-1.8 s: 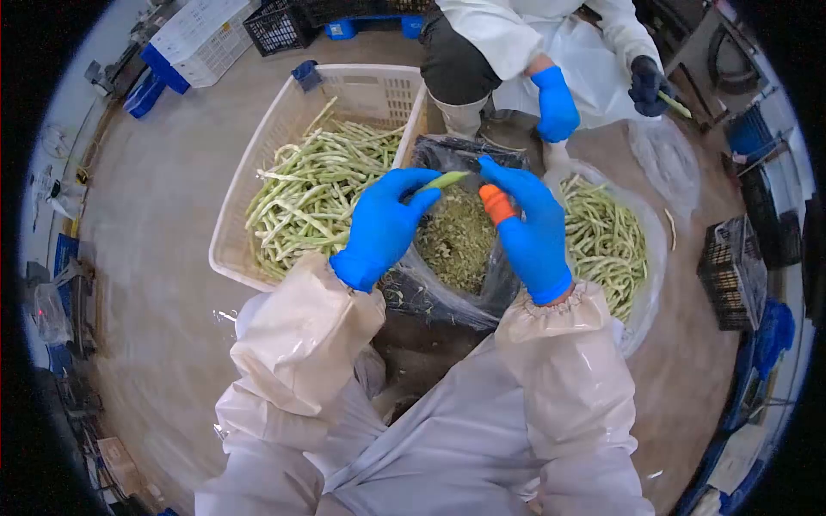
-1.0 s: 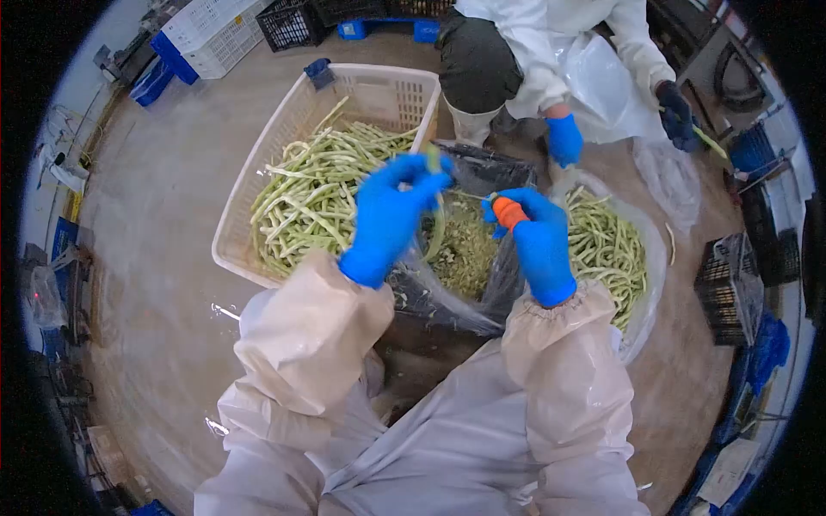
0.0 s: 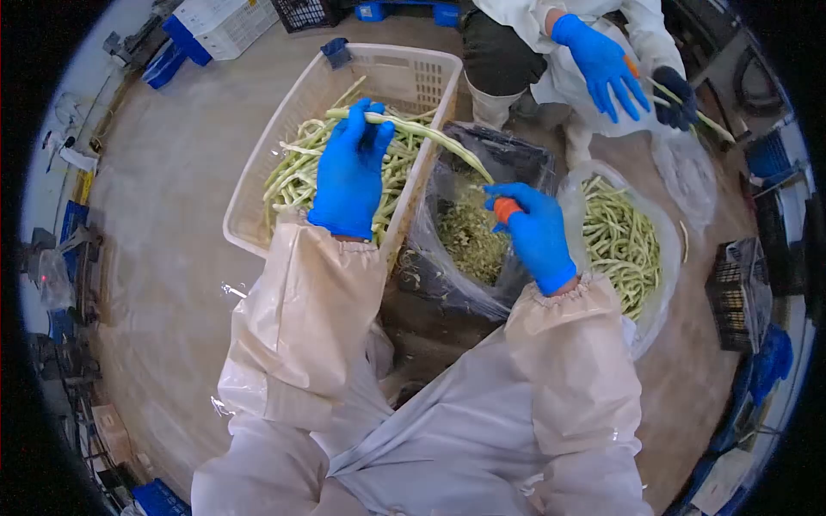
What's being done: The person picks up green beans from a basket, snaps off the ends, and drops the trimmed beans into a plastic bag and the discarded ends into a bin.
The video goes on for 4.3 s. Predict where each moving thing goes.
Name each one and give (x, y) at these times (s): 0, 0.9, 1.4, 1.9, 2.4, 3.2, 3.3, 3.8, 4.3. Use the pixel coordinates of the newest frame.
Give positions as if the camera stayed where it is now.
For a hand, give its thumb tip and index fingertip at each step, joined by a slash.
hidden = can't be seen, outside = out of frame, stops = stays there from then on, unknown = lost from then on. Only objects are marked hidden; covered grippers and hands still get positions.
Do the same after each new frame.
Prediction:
single green bean: (419, 130) (483, 181) (460, 200) hidden hidden hidden hidden hidden hidden
left hand: (348, 113)/(366, 103) (475, 183)/(481, 165) (447, 151)/(450, 144) (315, 112)/(306, 98) (382, 138)/(379, 121) (404, 153)/(401, 136) (408, 159)/(407, 140) (410, 155)/(412, 139) (423, 165)/(421, 145)
right hand: (496, 205)/(492, 192) (510, 206)/(510, 199) (505, 204)/(498, 195) (533, 205)/(537, 181) (594, 308)/(602, 320) (601, 273)/(603, 281) (607, 270)/(608, 279) (629, 287)/(622, 285) (634, 308)/(637, 301)

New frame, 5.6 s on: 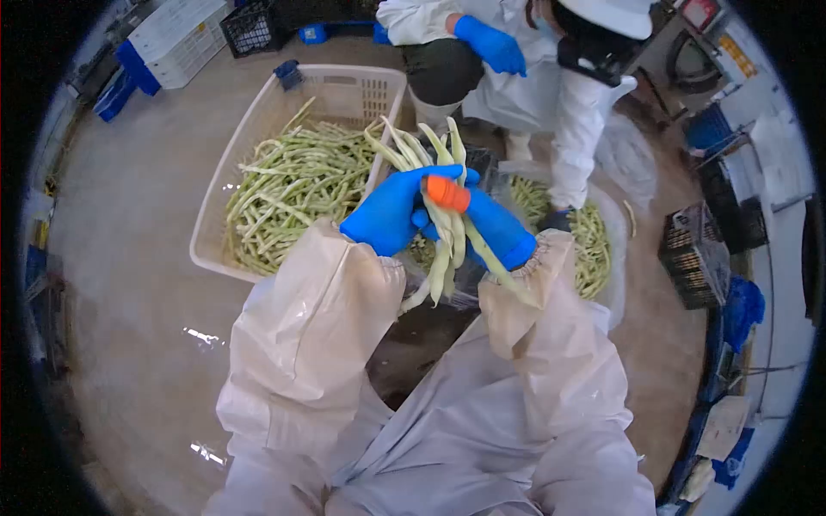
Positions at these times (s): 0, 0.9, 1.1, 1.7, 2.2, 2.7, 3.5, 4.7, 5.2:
bunch of green beans: (441, 206) (353, 159) (362, 156) (394, 158) (385, 148) (388, 161) (343, 157) (428, 164) (277, 145)
left hand: (445, 181)/(462, 176) (337, 132)/(347, 127) (366, 137)/(374, 124) (440, 177)/(429, 151) (424, 166)/(412, 148) (410, 172)/(398, 157) (329, 121)/(346, 114) (438, 183)/(432, 154) (263, 115)/(271, 110)
right hand: (443, 179)/(418, 185) (420, 193)/(421, 194) (418, 200)/(419, 196) (527, 117)/(485, 119) (502, 136)/(503, 109) (481, 162)/(474, 148) (467, 174)/(461, 158) (450, 182)/(445, 177) (485, 161)/(478, 157)

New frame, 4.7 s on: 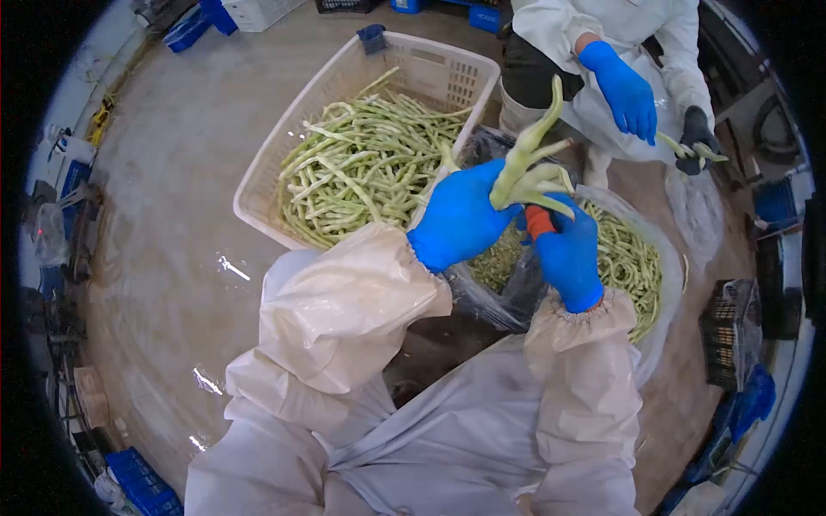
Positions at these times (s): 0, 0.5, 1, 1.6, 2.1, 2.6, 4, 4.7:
bunch of green beans: (514, 181) (344, 118) (448, 171) (453, 184) (447, 171) (505, 215) (427, 138) (414, 136)
left hand: (520, 206)/(521, 171) (333, 81)/(344, 76) (483, 149)/(491, 153) (482, 163)/(492, 170) (472, 146)/(481, 143) (535, 249)/(544, 216) (462, 126)/(466, 122) (449, 115)/(449, 102)
right hand: (532, 207)/(528, 199) (574, 192)/(567, 185) (567, 192)/(567, 173) (621, 178)/(606, 161) (538, 223)/(531, 198) (590, 192)/(589, 163) (519, 248)/(507, 239) (550, 203)/(530, 200)

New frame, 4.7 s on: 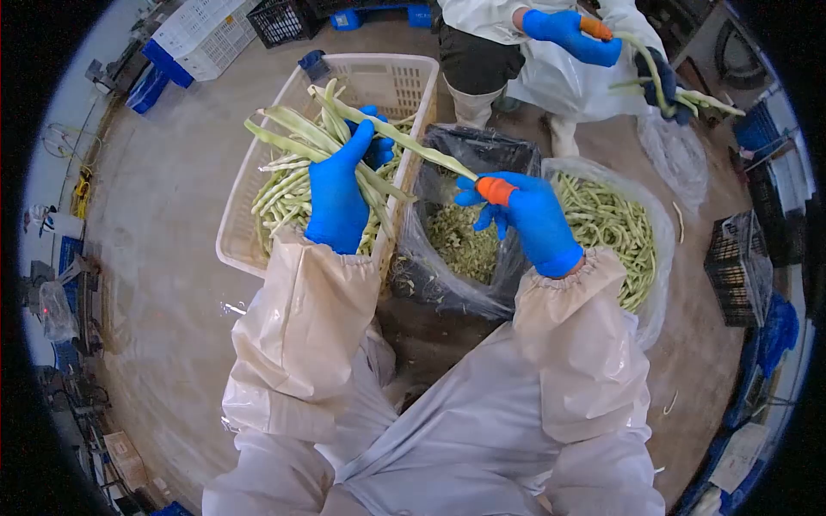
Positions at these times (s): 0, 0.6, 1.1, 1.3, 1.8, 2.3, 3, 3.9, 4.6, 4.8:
bunch of green beans: (342, 155) (441, 176) (426, 170) (353, 142) (264, 150) (422, 191) (352, 174) (375, 152) (430, 176) (391, 160)
left hand: (367, 126)/(368, 113) (456, 191)/(449, 171) (460, 186)/(448, 156) (411, 141)/(398, 138) (280, 120)/(284, 111) (462, 196)/(466, 181) (332, 131)/(350, 141) (412, 147)/(412, 131) (470, 192)/(461, 174) (420, 153)/(422, 136)
right hand: (488, 184)/(470, 186) (485, 207)/(481, 193) (485, 188)/(473, 182) (496, 175)/(476, 175) (517, 181)/(517, 152) (511, 166)/(508, 148) (576, 138)/(564, 129) (497, 174)/(491, 157) (490, 190)/(484, 177) (505, 177)/(496, 169)

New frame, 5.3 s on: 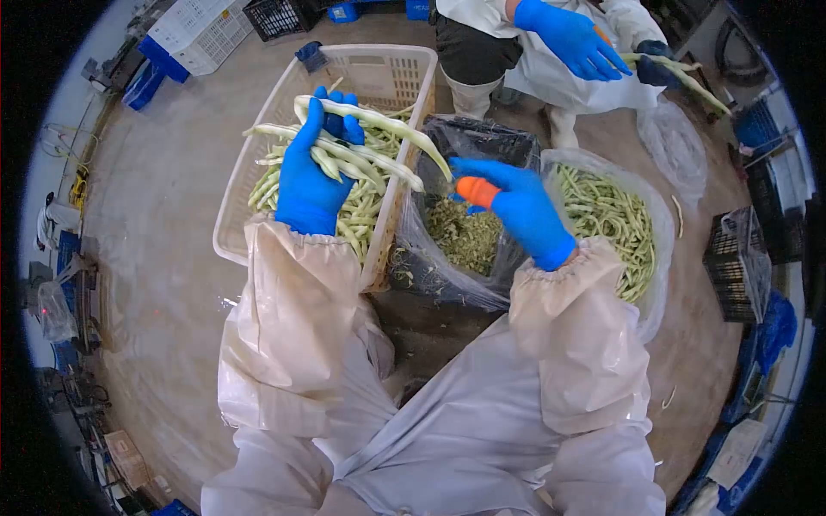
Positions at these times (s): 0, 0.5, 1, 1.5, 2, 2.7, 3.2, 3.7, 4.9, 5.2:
bunch of green beans: (342, 150) (402, 160) (429, 170) (405, 164) (436, 166) (243, 149) (350, 145) (423, 195) (458, 180) (453, 188)
left hand: (308, 108)/(318, 91) (442, 166)/(446, 165) (451, 200)/(441, 181) (442, 164)/(448, 157) (462, 200)/(449, 171) (228, 119)/(237, 117) (378, 124)/(396, 112) (454, 173)/(474, 180) (455, 201)/(456, 178) (437, 188)/(452, 169)
right hand: (468, 185)/(458, 167) (501, 170)/(497, 167) (499, 192)/(490, 183) (577, 166)/(563, 131) (493, 195)/(484, 179) (543, 155)/(545, 146) (514, 163)/(513, 138) (511, 172)/(503, 156) (523, 163)/(516, 135) (516, 188)/(507, 171)

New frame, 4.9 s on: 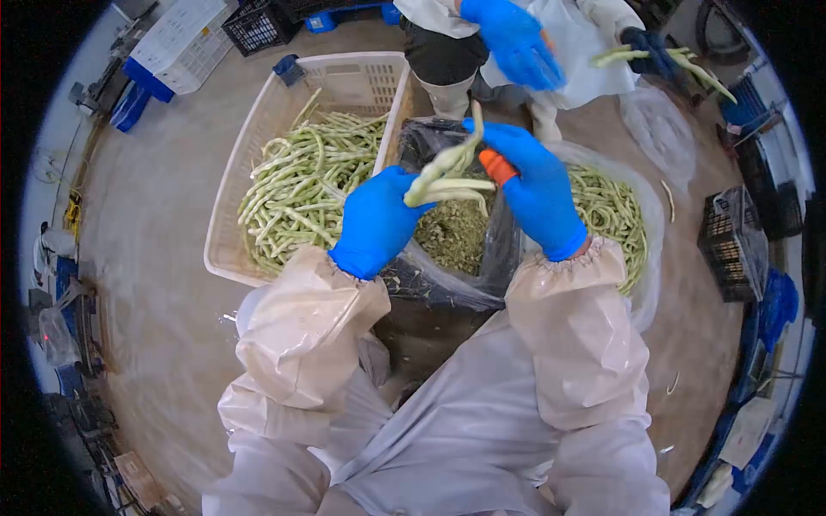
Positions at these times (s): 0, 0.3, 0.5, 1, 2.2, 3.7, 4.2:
bunch of green beans: (430, 183) (425, 191) (423, 178) (358, 161) (337, 157) (357, 159) (343, 160)
left hand: (428, 204)/(428, 180) (409, 192)/(423, 172) (414, 195)/(414, 171) (400, 156)/(400, 144) (371, 145)/(381, 139) (366, 137)/(401, 129) (329, 131)/(364, 115)
right hand: (490, 160)/(481, 133) (489, 185)/(478, 170) (486, 172)/(477, 160) (462, 186)/(454, 160) (463, 174)/(456, 168) (471, 167)/(467, 151) (413, 218)/(406, 202)

